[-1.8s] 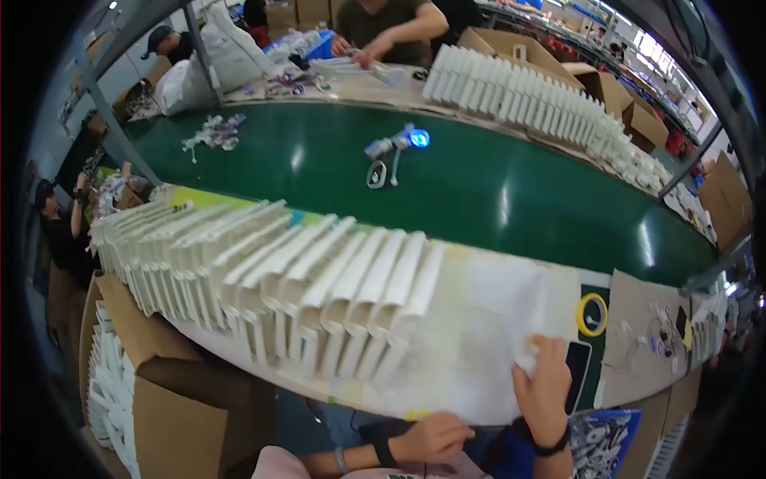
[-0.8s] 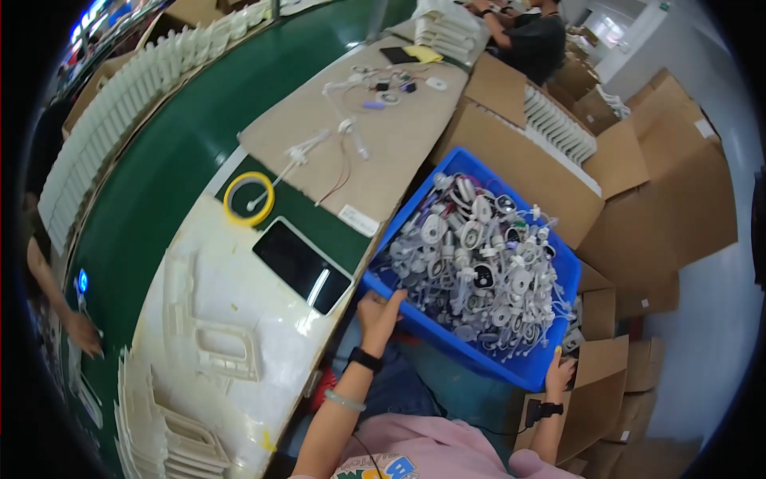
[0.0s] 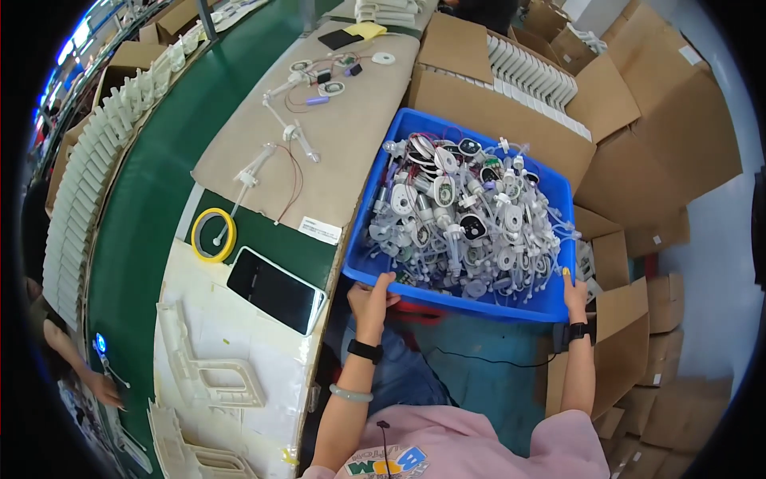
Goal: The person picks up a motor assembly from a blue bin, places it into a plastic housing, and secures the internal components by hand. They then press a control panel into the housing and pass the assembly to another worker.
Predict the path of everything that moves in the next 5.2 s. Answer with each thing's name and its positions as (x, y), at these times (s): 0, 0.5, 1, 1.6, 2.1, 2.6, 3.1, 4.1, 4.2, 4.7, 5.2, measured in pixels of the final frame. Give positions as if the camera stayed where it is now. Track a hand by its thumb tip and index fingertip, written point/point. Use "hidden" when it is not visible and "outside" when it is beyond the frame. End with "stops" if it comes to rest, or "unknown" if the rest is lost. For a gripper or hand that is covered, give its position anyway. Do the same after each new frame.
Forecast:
blue bin of motor assemblies: (464, 218) (432, 250) (434, 239) (446, 244) stops
wired motor assembly with black control panel and blue LED: hidden (474, 289) (484, 282) (486, 284) (465, 311) (465, 311) (465, 311) (465, 311) (465, 311) (465, 311) (478, 301)
left hand: (390, 274)/(388, 282) (380, 309)/(376, 312) (364, 307)/(361, 308) (364, 298)/(368, 324) (380, 386)/(381, 388) (281, 433)/(279, 436) (280, 438)/(290, 439) (284, 452)/(286, 452) (281, 456)/(286, 456) (299, 434)/(300, 436) (302, 422)/(301, 423)
right hand: (565, 273)/(566, 291) (527, 294)/(528, 309) (540, 287)/(538, 299) (542, 293)/(550, 292) (477, 290)/(479, 284) (223, 460)/(201, 446) (137, 414)/(125, 407) (500, 273)/(504, 261) (494, 267)/(498, 258) (486, 270)/(496, 252) (495, 299)/(506, 287)

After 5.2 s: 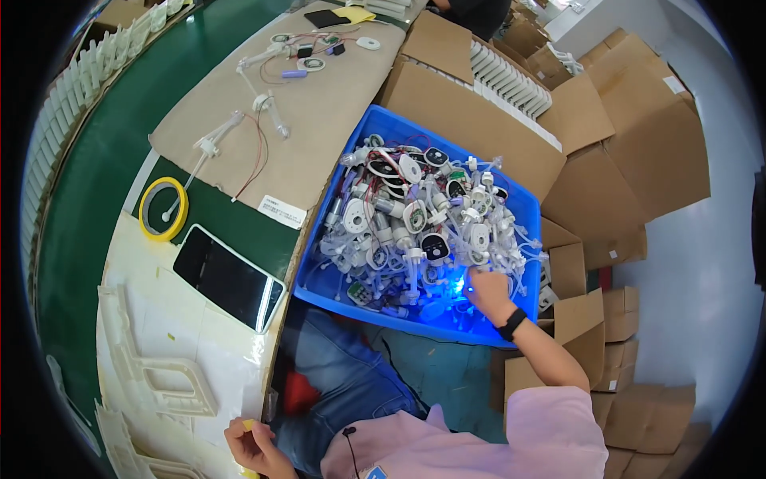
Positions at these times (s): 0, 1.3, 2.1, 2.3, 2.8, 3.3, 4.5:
wired motor assembly with black control panel and blue LED: (457, 285) (491, 282) (513, 263) (523, 245) (512, 250) (523, 243) (568, 337)
left hand: (251, 424)/(251, 425) (257, 421)/(257, 427) (489, 261)/(498, 256) (494, 240)/(502, 237) (495, 226)/(498, 217) (460, 342)/(445, 320) (484, 340)/(482, 315)
right hand: (464, 290)/(477, 278) (524, 252)/(520, 260) (490, 306)/(501, 285) (491, 283)/(505, 263) (498, 273)/(503, 264) (514, 265)/(523, 262) (736, 299)/(727, 255)

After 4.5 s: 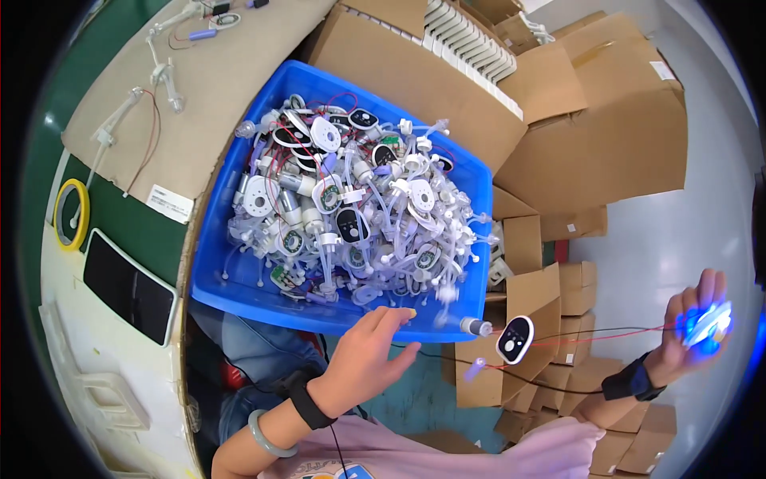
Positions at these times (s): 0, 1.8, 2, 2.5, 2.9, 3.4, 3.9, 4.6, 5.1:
smartphone in white case: (129, 287) (129, 287) (129, 287) (129, 287) (129, 287) (129, 287) (129, 287) (129, 287) (135, 267)

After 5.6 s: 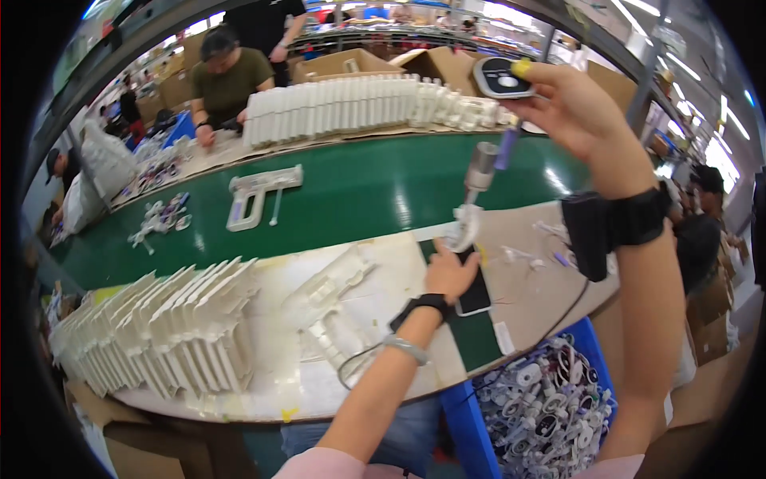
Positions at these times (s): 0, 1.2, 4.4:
wired motor assembly with black control panel and blue LED: (487, 150) (395, 269) (339, 203)
left hand: (476, 258)/(434, 244) outside/(359, 476) unknown
right hand: (520, 68)/(505, 66) (423, 232)/(416, 233) (385, 157)/(374, 156)

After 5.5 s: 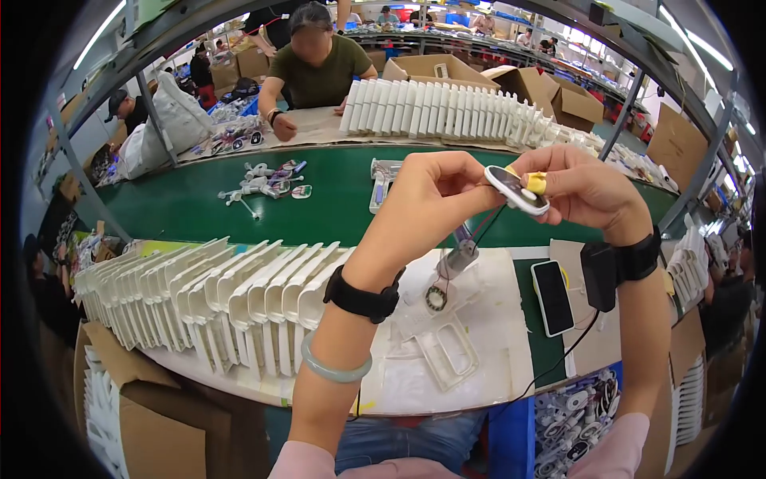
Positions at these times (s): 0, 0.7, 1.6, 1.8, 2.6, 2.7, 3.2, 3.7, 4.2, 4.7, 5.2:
wired motor assembly with black control panel and blue LED: (479, 234) (486, 231) (439, 305) (445, 288) stops
tangled bunch of motor assemblies with clear tubes: (266, 182) (266, 182) (266, 182) (266, 182) (271, 186) (273, 187) (281, 181) (456, 115) (608, 250) (578, 299) (578, 299)
left hand: (497, 190)/(500, 186) (449, 232)/(437, 222) (419, 367)/(417, 348) (380, 404)/(382, 396) (369, 440)/(383, 430) (366, 436)/(380, 427) (340, 420)/(353, 419) (342, 410)/(353, 408) (341, 412)/(344, 410) (395, 393)/(391, 381) (429, 398)/(425, 384)
right hand: (530, 177)/(505, 174) (533, 168)/(526, 173) (437, 298)/(449, 290) (379, 247)/(392, 229) (279, 197)/(283, 167) (281, 196)/(282, 169) (293, 187)/(297, 165) (470, 112)/(475, 87) (613, 241)/(619, 226) (554, 289)/(561, 266) (471, 302)/(468, 274)

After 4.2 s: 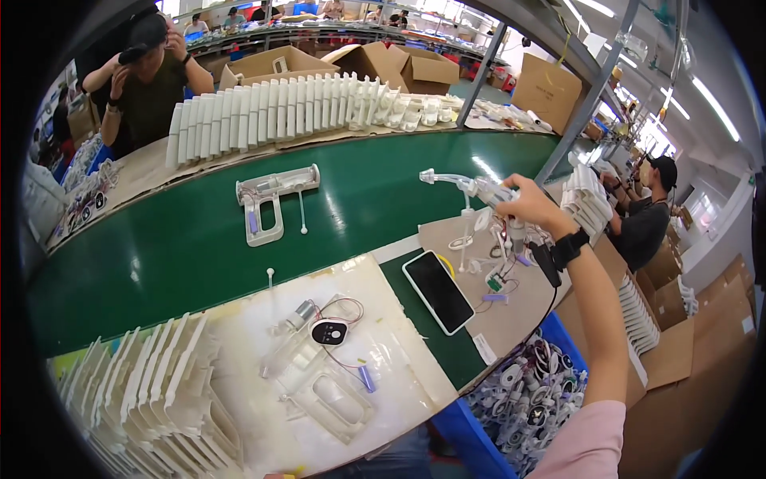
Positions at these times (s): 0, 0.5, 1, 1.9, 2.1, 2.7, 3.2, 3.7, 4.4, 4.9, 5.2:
white plastic toy gun housing half: (314, 381) (314, 381) (324, 381) (314, 427) (314, 427) (314, 427) (298, 424) (290, 436) stops
wired motor assembly with black control panel and blue LED: (317, 326) (317, 326) (319, 321) (327, 322) (326, 314) (319, 307) (295, 370) (277, 387) (281, 391) (279, 401) (281, 389)
tangled bunch of motor assemblies with clear tubes: (497, 222) (476, 281) stops
left hand: outside (325, 449)/(313, 440) (359, 443)/(348, 431) (315, 338)/(304, 328) (277, 283)/(275, 282) (305, 342)/(277, 313) (319, 441)/(293, 416) (306, 426)/(259, 388) stops
right hand: (499, 211)/(502, 191) (445, 284)/(444, 258) (354, 331)/(338, 301) (353, 264)/(349, 282) (371, 242)/(365, 256) (355, 261)/(349, 255) (315, 385)/(306, 371) (301, 407)/(300, 400) (301, 408)/(291, 392) (302, 410)/(293, 400) (306, 415)/(293, 399)

